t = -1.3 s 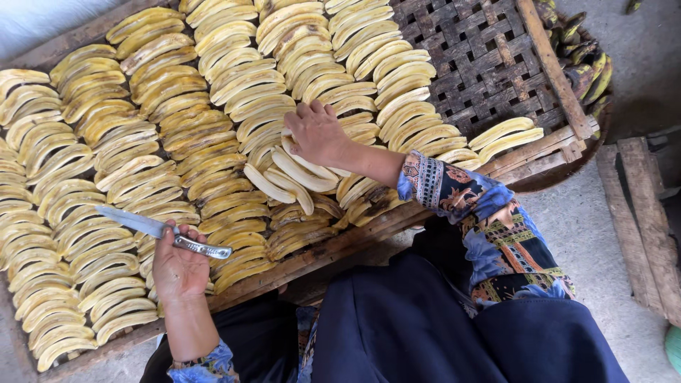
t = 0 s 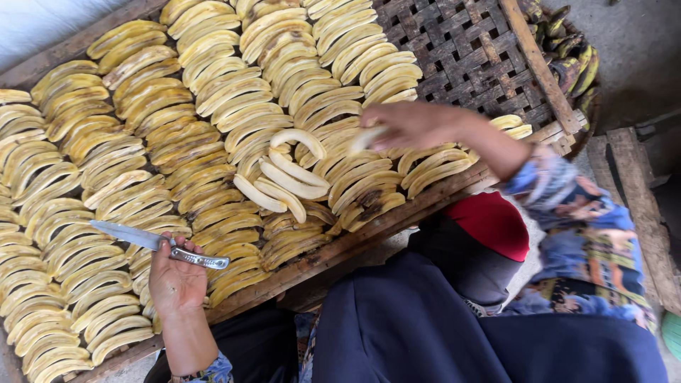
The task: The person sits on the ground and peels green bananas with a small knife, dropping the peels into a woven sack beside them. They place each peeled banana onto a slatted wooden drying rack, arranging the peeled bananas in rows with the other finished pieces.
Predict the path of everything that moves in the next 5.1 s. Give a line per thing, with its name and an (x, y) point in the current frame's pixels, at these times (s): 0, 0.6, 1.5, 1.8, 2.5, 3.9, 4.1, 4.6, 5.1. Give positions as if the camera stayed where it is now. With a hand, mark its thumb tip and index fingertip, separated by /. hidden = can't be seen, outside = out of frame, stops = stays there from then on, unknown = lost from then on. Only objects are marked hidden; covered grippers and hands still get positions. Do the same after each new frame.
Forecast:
small knife with silver handle: (160, 244) (161, 243) (162, 244) (164, 243) (176, 239) (169, 245) stops
peeled sliced banana: (365, 138) (467, 120) (472, 113) (471, 111) (477, 111) stops
peeled sliced banana: (297, 170) (297, 170) (297, 170) (297, 170) (297, 170) (442, 107) (454, 112) (453, 98) (463, 97)
left hand: (161, 242)/(166, 237) (161, 241)/(167, 237) (162, 243)/(168, 238) (165, 242)/(170, 237) (177, 239)/(180, 233) (171, 245)/(174, 240) stops
right hand: (374, 148)/(365, 130) (468, 132)/(461, 119) (487, 111)/(487, 101) (485, 103)/(477, 95) (397, 121)/(392, 111) (445, 122)/(431, 108) (464, 122)/(452, 107) (457, 108)/(452, 98) (495, 76)/(497, 67)

